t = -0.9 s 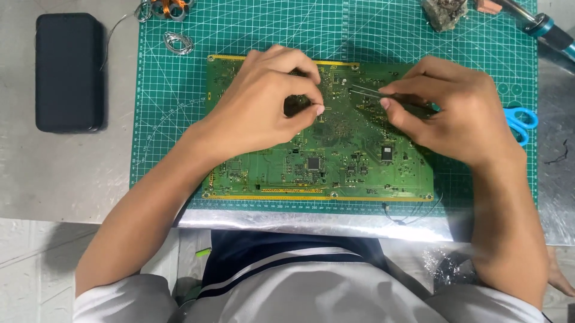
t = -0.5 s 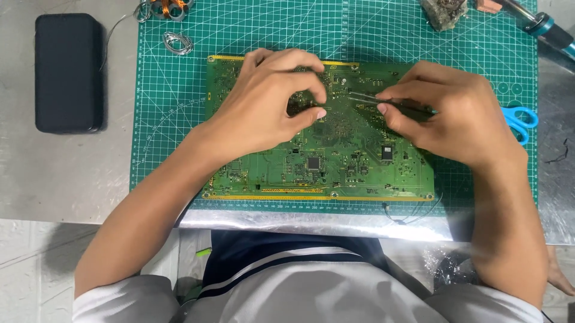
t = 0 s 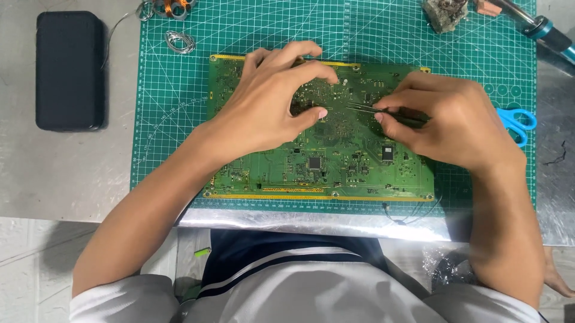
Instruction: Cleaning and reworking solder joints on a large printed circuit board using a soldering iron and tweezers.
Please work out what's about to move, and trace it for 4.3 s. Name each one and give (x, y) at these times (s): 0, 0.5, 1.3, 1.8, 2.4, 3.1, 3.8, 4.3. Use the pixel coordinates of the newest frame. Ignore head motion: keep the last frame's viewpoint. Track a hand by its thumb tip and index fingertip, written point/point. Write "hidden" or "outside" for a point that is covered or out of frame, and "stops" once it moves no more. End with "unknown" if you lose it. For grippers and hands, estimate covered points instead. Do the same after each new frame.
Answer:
metal tweezers: (388, 113) (389, 113) (390, 105) (387, 94) hidden hidden hidden hidden
short thin copper wire: hidden hidden hidden hidden (353, 106) (357, 112) (364, 120) (358, 118)
left hand: (323, 113)/(333, 85) (331, 106)/(339, 61) (325, 89)/(337, 54) (308, 65)/(307, 71) (335, 104)/(339, 106) (334, 96)/(337, 107) (349, 119)/(342, 126) (349, 113)/(343, 118)
right hand: (382, 119)/(380, 108) (383, 119)/(379, 112) (385, 110)/(385, 101) (396, 99)/(396, 94) (360, 125)/(371, 100) (369, 113)/(371, 109) (385, 116)/(387, 113) (355, 126)/(365, 107)

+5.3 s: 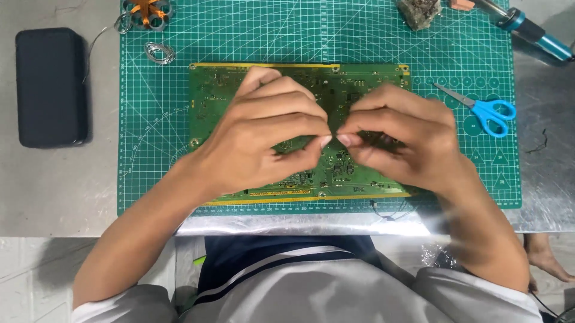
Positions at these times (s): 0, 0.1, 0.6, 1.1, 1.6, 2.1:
metal tweezers: hidden hidden hidden (400, 125) (397, 141) (424, 111)
short thin copper wire: (334, 137) (337, 143) (320, 118) (352, 116) (363, 112) (374, 108)
left hand: (332, 134)/(321, 138) (329, 137)/(321, 147) (307, 116)/(298, 124) (316, 161)/(319, 117) (302, 203)/(322, 112) (305, 136)/(312, 102)
right hand: (342, 137)/(342, 129) (350, 141)/(350, 135) (377, 118)/(378, 105) (373, 116)/(372, 119) (385, 143)/(376, 141) (389, 111)/(395, 110)

